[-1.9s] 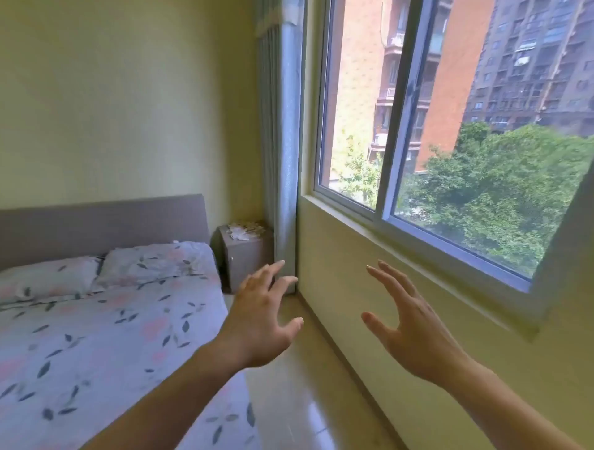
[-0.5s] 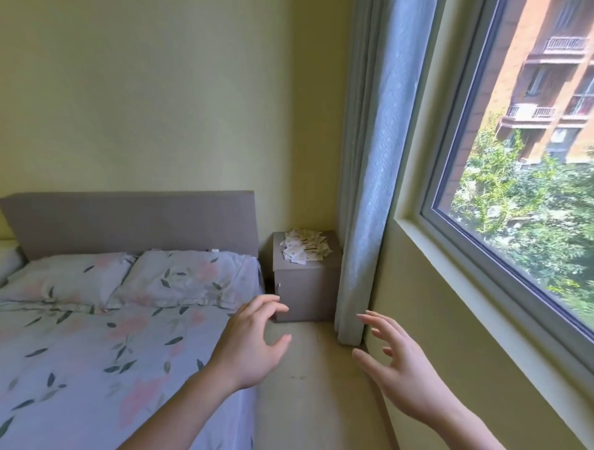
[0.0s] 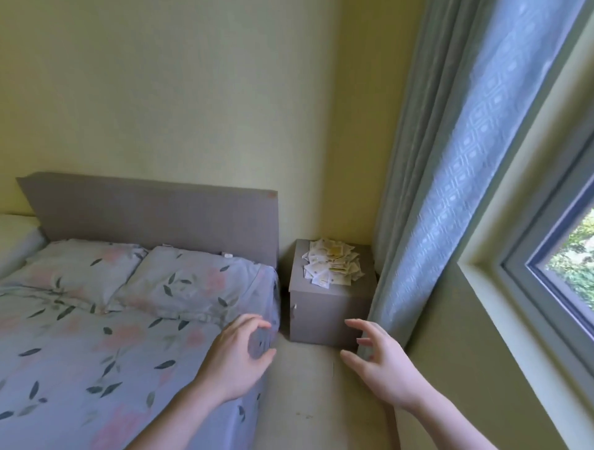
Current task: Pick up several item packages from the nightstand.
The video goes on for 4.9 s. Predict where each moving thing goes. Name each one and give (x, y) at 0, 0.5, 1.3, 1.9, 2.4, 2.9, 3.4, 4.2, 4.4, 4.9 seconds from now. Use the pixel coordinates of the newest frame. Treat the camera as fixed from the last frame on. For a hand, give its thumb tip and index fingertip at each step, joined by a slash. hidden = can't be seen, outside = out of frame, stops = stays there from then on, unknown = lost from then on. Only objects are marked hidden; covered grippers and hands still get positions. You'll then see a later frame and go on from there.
white printed sachet: hidden hidden (318, 245) (320, 264) (305, 259) (300, 260) (297, 260) (313, 268) (315, 266) (317, 262)
yellow patterned sachet: hidden hidden hidden (317, 232) (317, 232) (317, 232) (317, 232) (318, 244) (318, 243) (318, 239)
left hand: (275, 348)/(273, 328) (308, 267)/(305, 260) (310, 249)/(305, 250) (312, 268)/(309, 267) (297, 264)/(297, 262) (292, 264)/(290, 261) (289, 262)/(292, 260) (311, 263)/(310, 264) (311, 261)/(311, 262) (314, 258)/(312, 257)
right hand: (344, 354)/(346, 323) (344, 271)/(347, 259) (340, 253)/(342, 253) (332, 276)/(334, 275) (319, 276)/(331, 280) (317, 278)/(330, 280) (323, 289)/(333, 287) (324, 287)/(325, 289) (325, 288)/(325, 288) (337, 280)/(335, 282)

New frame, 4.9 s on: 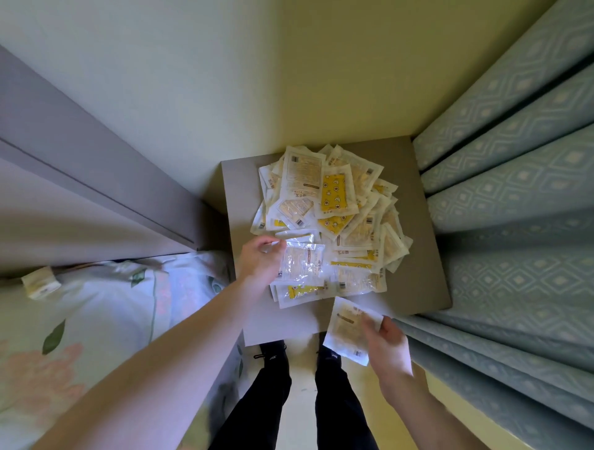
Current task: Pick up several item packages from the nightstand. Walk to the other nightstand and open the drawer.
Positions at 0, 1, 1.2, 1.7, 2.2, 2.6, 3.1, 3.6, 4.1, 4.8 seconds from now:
white printed sachet: (300, 263) (215, 304) (221, 305) (208, 352) outside hidden hidden hidden hidden hidden
yellow patterned sachet: (295, 237) (197, 279) (198, 281) (157, 353) hidden hidden hidden hidden hidden hidden
pair of white and yellow sachets: (352, 330) (298, 294) (295, 295) (312, 322) outside hidden hidden hidden hidden hidden
left hand: (285, 240)/(282, 242) (203, 283)/(197, 281) (209, 283)/(204, 283) (205, 314)/(191, 314) outside unknown
right hand: (366, 319)/(362, 325) (294, 273)/(296, 251) (295, 274)/(301, 263) (318, 305)/(331, 309) outside unknown

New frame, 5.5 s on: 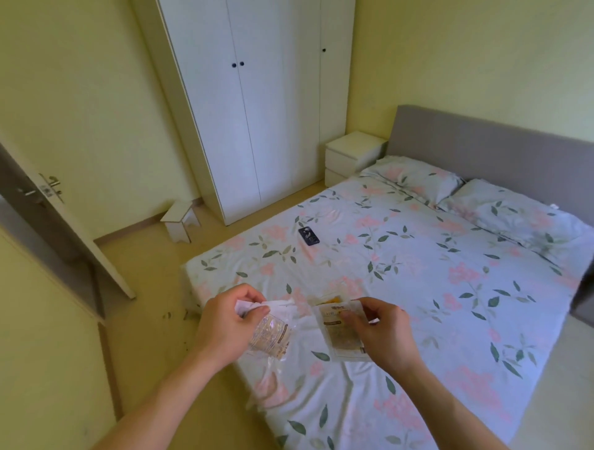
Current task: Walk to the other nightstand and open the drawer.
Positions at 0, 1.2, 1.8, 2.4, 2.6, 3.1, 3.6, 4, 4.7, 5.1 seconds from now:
white printed sachet: (270, 335) (124, 187) (136, 155) (148, 131) (156, 129) (211, 124) (250, 113) (275, 108) (319, 105) (330, 111)
yellow patterned sachet: (276, 309) (112, 160) (126, 130) (138, 107) (146, 106) (204, 101) (246, 91) (272, 87) (319, 85) (332, 92)
pair of white and yellow sachets: (342, 328) (177, 191) (171, 163) (175, 136) (177, 132) (229, 134) (267, 116) (288, 110) (336, 108) (345, 112)
left hand: (268, 307)/(262, 307) (118, 169)/(115, 167) (134, 141)/(131, 138) (146, 118)/(144, 116) (155, 117)/(154, 115) (213, 113)/(212, 111) (251, 103)/(251, 101) (278, 98)/(278, 97) (322, 96)/(322, 95) (333, 102)/(334, 101)
right hand: (346, 310)/(344, 312) (173, 176)/(171, 176) (168, 150)/(166, 151) (173, 124)/(172, 124) (175, 121)/(174, 120) (229, 125)/(228, 124) (268, 107)/(266, 107) (290, 102)/(288, 102) (338, 101)/(337, 102) (348, 104)/(347, 105)

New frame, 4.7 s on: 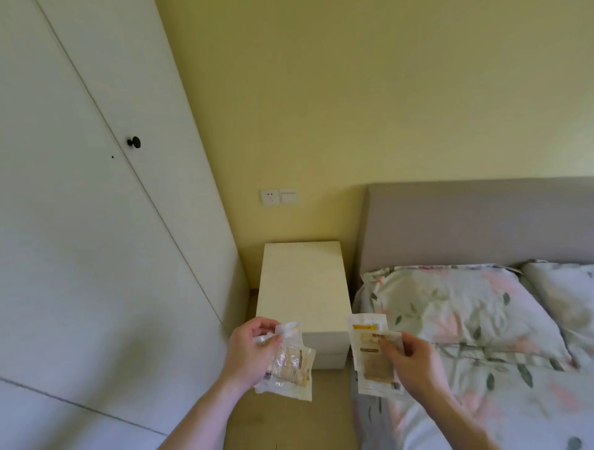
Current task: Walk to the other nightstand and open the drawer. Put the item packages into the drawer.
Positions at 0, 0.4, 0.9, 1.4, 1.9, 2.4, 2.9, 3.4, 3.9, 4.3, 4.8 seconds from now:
white printed sachet: (290, 366) (277, 308) (297, 300) (297, 302) (297, 302) (297, 302) (297, 302) (299, 302) (303, 300) (297, 367) (284, 383)
yellow patterned sachet: (286, 336) (278, 297) (300, 297) hidden hidden hidden hidden hidden (295, 307) stops
pair of white and yellow sachets: (375, 356) (344, 304) (334, 303) (324, 303) (324, 303) (324, 303) (324, 303) (324, 303) (325, 306) (329, 315) (317, 348)
white nightstand drawer: (322, 344) (322, 344) (317, 344) (312, 344) (307, 344) (305, 365) (305, 394) stops
left hand: (283, 334)/(280, 330) (273, 280)/(272, 276) (295, 278)/(295, 276) (282, 290)/(275, 285) (273, 344)/(262, 335) (259, 368)/(255, 358) (257, 391)/(256, 384) (297, 302)/(291, 289) (302, 301)/(299, 294) (293, 358)/(294, 359) (284, 390)/(278, 381)
right hand: (383, 340)/(380, 346) (347, 285)/(344, 287) (335, 286)/(333, 289) (330, 291)/(340, 290) (342, 344)/(351, 334) (339, 364)/(354, 360) (327, 368)/(336, 364) (321, 302)/(338, 296) (332, 308)/(335, 308) (336, 317)/(340, 315) (325, 349)/(323, 345)

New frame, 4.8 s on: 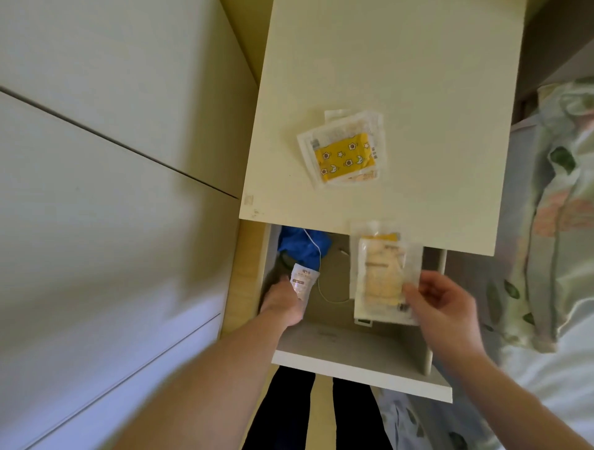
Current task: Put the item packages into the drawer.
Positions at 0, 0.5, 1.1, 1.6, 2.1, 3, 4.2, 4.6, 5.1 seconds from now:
yellow patterned sachet: (343, 155) (343, 155) (343, 155) (343, 155) (343, 155) (348, 157) (302, 309) (306, 296) (302, 303)
yellow patterned sachet: (355, 121) (355, 121) (355, 121) (355, 121) (355, 121) (370, 160) (367, 307) (346, 310) (345, 314)
pair of white and yellow sachets: (384, 276) (336, 309) (355, 301) (342, 296) (346, 300) (347, 293) stops
left hand: (300, 304)/(291, 283) (295, 313)/(299, 285) (298, 316)/(305, 280) (311, 322)/(329, 290) (324, 322)/(333, 300) (355, 158)/(332, 116) (285, 307)/(288, 301) (303, 306)/(297, 289) (287, 291)/(294, 269)
right hand: (407, 288)/(405, 280) (350, 315)/(348, 309) (381, 308)/(375, 303) (357, 307)/(356, 304) (362, 315)/(360, 299) (380, 146)/(399, 122) (369, 312)/(364, 296) (354, 313)/(349, 293) (364, 326)/(350, 285)

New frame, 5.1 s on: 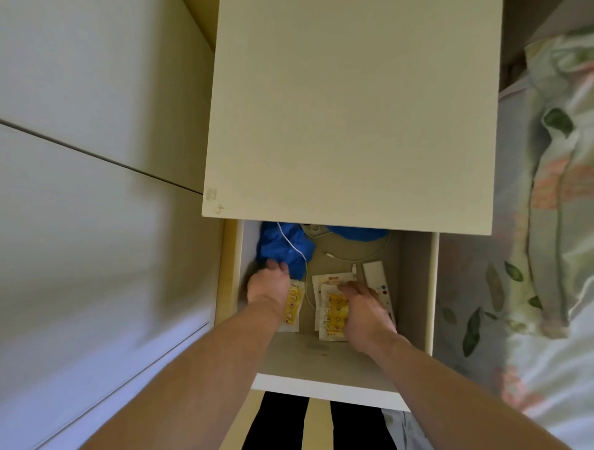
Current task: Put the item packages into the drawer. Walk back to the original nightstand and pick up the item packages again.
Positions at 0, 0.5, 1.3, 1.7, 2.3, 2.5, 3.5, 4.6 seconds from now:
left hand: (270, 293)/(277, 268) (274, 331)/(297, 295) unknown
right hand: (357, 324)/(339, 281) (341, 337)/(327, 291) unknown

